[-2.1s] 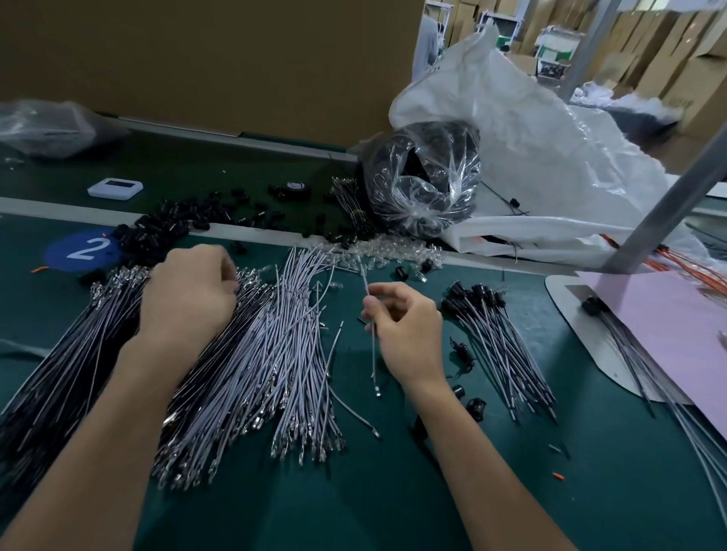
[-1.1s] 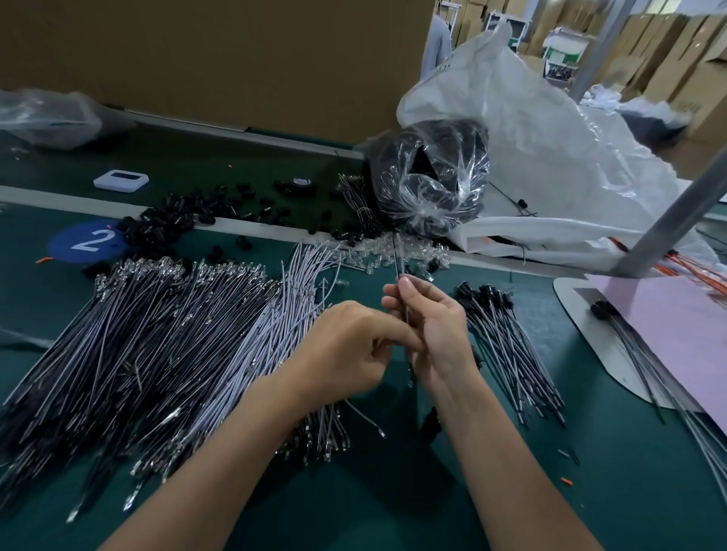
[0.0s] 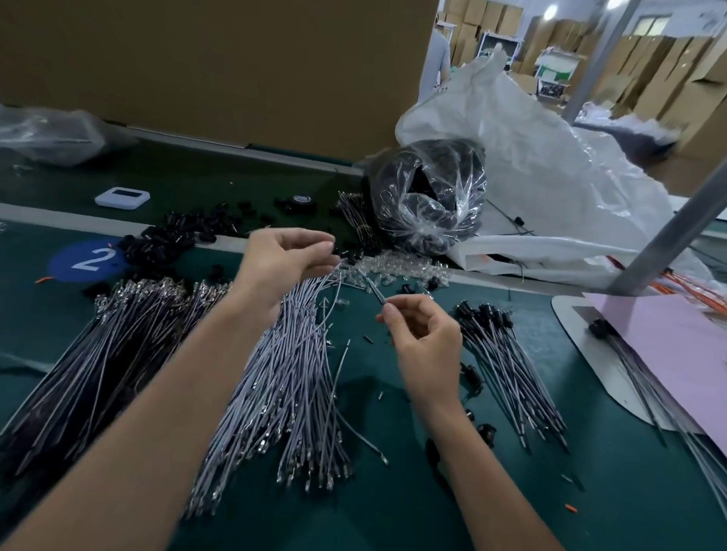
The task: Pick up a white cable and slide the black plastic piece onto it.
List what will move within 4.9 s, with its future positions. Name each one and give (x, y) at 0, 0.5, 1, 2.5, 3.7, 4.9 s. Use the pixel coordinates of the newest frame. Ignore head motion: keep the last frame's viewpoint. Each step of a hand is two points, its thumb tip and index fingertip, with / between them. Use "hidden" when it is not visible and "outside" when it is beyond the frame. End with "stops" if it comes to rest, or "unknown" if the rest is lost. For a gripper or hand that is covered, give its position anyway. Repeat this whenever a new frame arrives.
white cable: (381, 296) (382, 293) (380, 294) (385, 312) (390, 296) (390, 308)
black cable: (379, 300) (380, 298) (378, 299) hidden (388, 304) (390, 312)
black plastic piece: (334, 251) (342, 279) (350, 290) (371, 314) (358, 288) (377, 307)
left hand: (330, 248)/(332, 241) (349, 290)/(348, 267) (356, 299)/(361, 277) (382, 322)/(380, 309) (348, 288)/(356, 286) (367, 308)/(373, 301)
right hand: (385, 305)/(383, 305) (391, 300)/(386, 305) (391, 301)/(387, 305) (387, 312)/(384, 318) (401, 303)/(399, 304) (400, 305)/(397, 308)

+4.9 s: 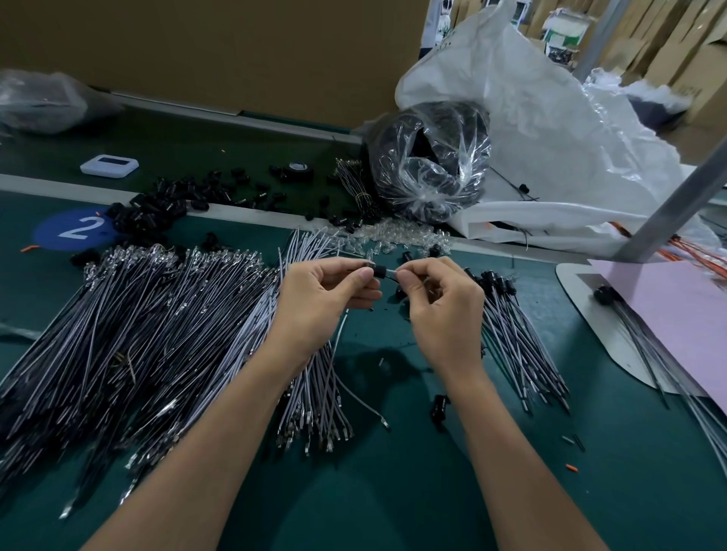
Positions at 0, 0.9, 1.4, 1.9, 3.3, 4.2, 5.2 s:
white cable: (392, 273) (390, 276) hidden hidden hidden (370, 271) (368, 270)
left hand: (368, 272)/(374, 265) (371, 278)/(376, 270) (371, 269)/(376, 261) (377, 271)/(380, 261) (381, 278)/(384, 267) stops
right hand: (402, 270)/(399, 273) (396, 275)/(394, 278) (395, 269)/(392, 273) (395, 270)/(392, 272) (401, 270)/(396, 280) (386, 283)/(388, 259) (389, 288)/(393, 264)

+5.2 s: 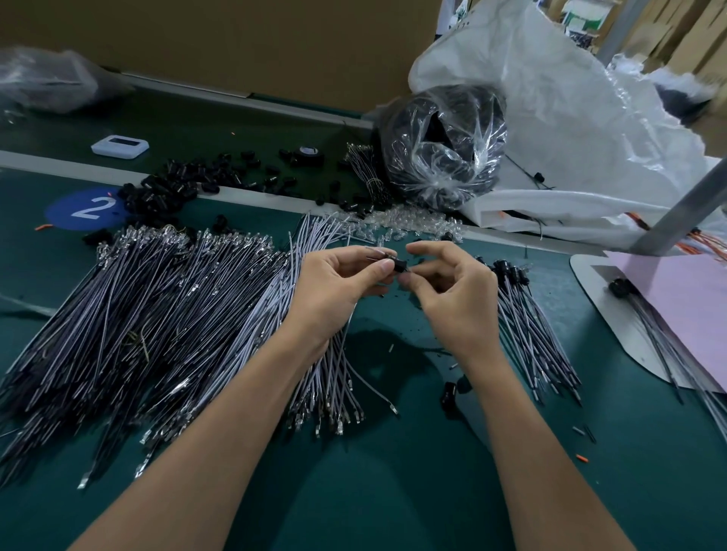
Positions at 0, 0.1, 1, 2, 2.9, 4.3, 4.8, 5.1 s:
white cable: (381, 256) (381, 256) (379, 248) (364, 235) (411, 236) (384, 319) (370, 314) (366, 314)
black cable: hidden hidden hidden (359, 243) (414, 265) (410, 315) hidden hidden
black plastic piece: (399, 266) (400, 269) (392, 262) (386, 258) (482, 229) (386, 243) (372, 250) (371, 251)
left hand: (390, 267)/(394, 257) (391, 269)/(395, 260) (392, 260)/(393, 252) (384, 249)/(388, 242) (344, 237)/(354, 206) (394, 250)/(403, 247) (365, 234)/(370, 223) (366, 231)/(375, 220)
right hand: (400, 274)/(405, 250) (401, 276)/(405, 253) (387, 270)/(394, 263) (385, 267)/(387, 258) (485, 229)/(456, 228) (383, 268)/(373, 280) (376, 272)/(378, 268) (376, 275)/(374, 280)

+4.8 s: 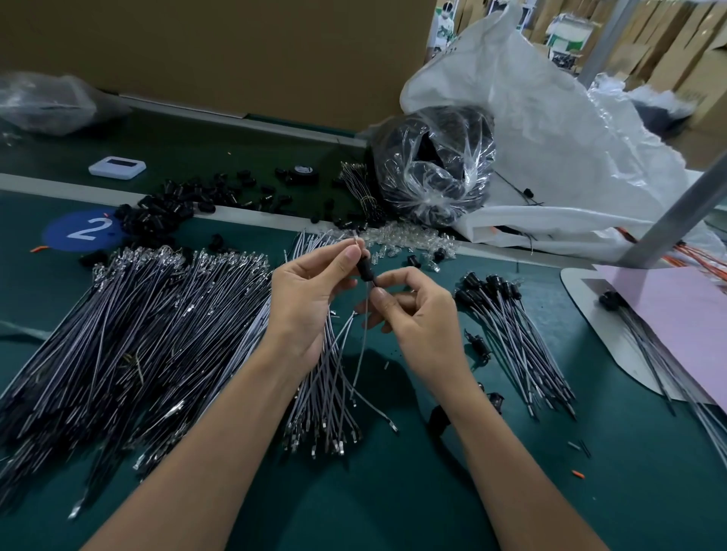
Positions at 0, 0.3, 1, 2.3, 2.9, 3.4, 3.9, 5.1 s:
white cable: (365, 332) (361, 333) (362, 332) (362, 345) (389, 290) (385, 291) (385, 294) (375, 331)
black cable: hidden hidden hidden (391, 345) (396, 320) (391, 319) (392, 319) (395, 340)
black plastic piece: (366, 269) (364, 270) (366, 272) (368, 275) (404, 258) (404, 262) (404, 264) (376, 282)
left hand: (359, 254)/(364, 243) (360, 252)/(368, 241) (361, 256)/(365, 245) (367, 253)/(352, 224) (401, 302)/(393, 276) (400, 283)/(395, 281) (397, 284)/(398, 281) (381, 268)/(377, 261)
right hand: (370, 290)/(372, 286) (370, 293)/(368, 298) (371, 293)/(371, 299) (366, 293)/(360, 299) (404, 261)/(402, 260) (402, 269)/(395, 264) (403, 269)/(395, 263) (376, 284)/(368, 269)

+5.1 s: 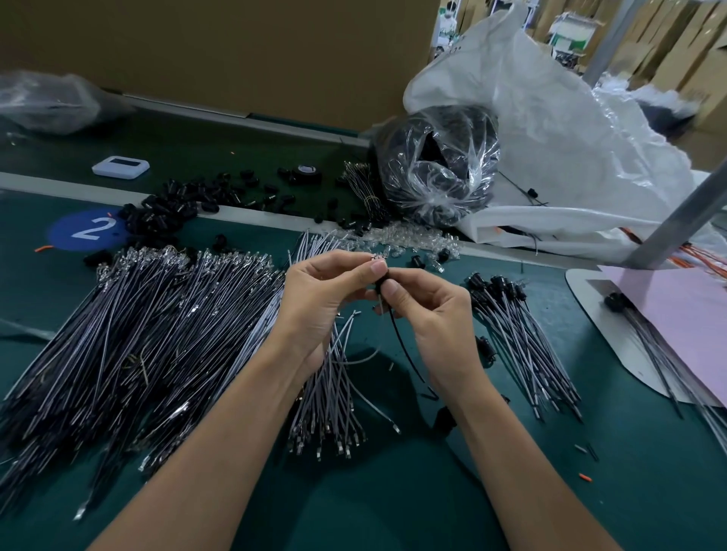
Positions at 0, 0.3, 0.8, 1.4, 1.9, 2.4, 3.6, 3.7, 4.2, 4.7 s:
black cable: (401, 341) (402, 339) (405, 345) (406, 342) (401, 339) (398, 322) (398, 348) (399, 349) (399, 338) (393, 336)
black plastic piece: (382, 283) (382, 281) (382, 278) (380, 282) (368, 272) (376, 273) (376, 277) (377, 277) (389, 265) (383, 250)
left hand: (388, 269)/(383, 262) (383, 269)/(379, 263) (386, 269)/(382, 259) (379, 273)/(376, 264) (362, 255)/(361, 250) (372, 259)/(366, 260) (373, 258)/(373, 258) (372, 259)/(376, 258) (405, 280)/(406, 268) (395, 265)/(401, 249)
right hand: (382, 285)/(374, 269) (381, 283)/(375, 271) (381, 284)/(375, 272) (377, 288)/(375, 271) (372, 293)/(371, 284) (380, 287)/(377, 281) (372, 289)/(358, 291) (374, 289)/(359, 291) (388, 283)/(377, 288) (378, 287)/(370, 289)

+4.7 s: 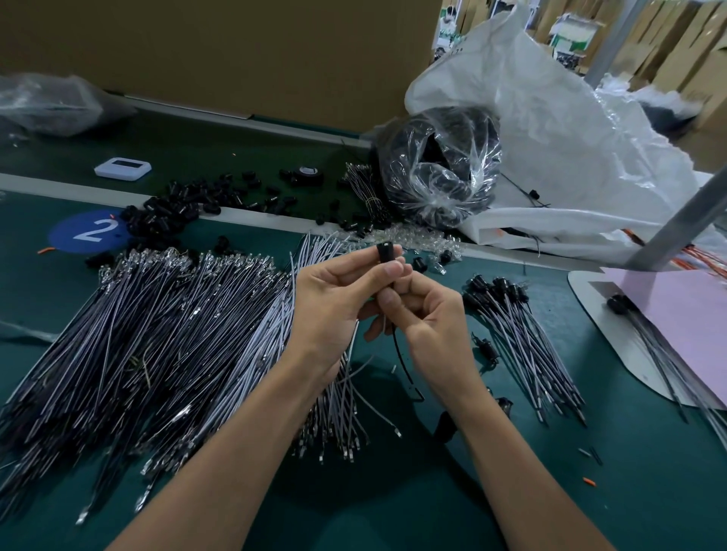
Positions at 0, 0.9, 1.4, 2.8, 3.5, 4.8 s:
white cable: (382, 333) (398, 336) (399, 337) (393, 340) (389, 338) (407, 347)
black cable: (395, 339) (415, 331) (409, 342) (413, 354) (407, 346) (415, 349)
black plastic piece: (386, 252) (405, 265) (393, 275) (387, 277) (389, 274) (388, 282)
left hand: (398, 267)/(404, 251) (412, 280)/(415, 261) (396, 263)/(394, 244) (388, 262)/(382, 254) (381, 259)/(387, 253) (392, 270)/(390, 257)
right hand: (381, 289)/(372, 291) (393, 281)/(384, 283) (383, 289)/(376, 297) (384, 290)/(379, 294) (383, 289)/(384, 296) (384, 292)/(379, 276)

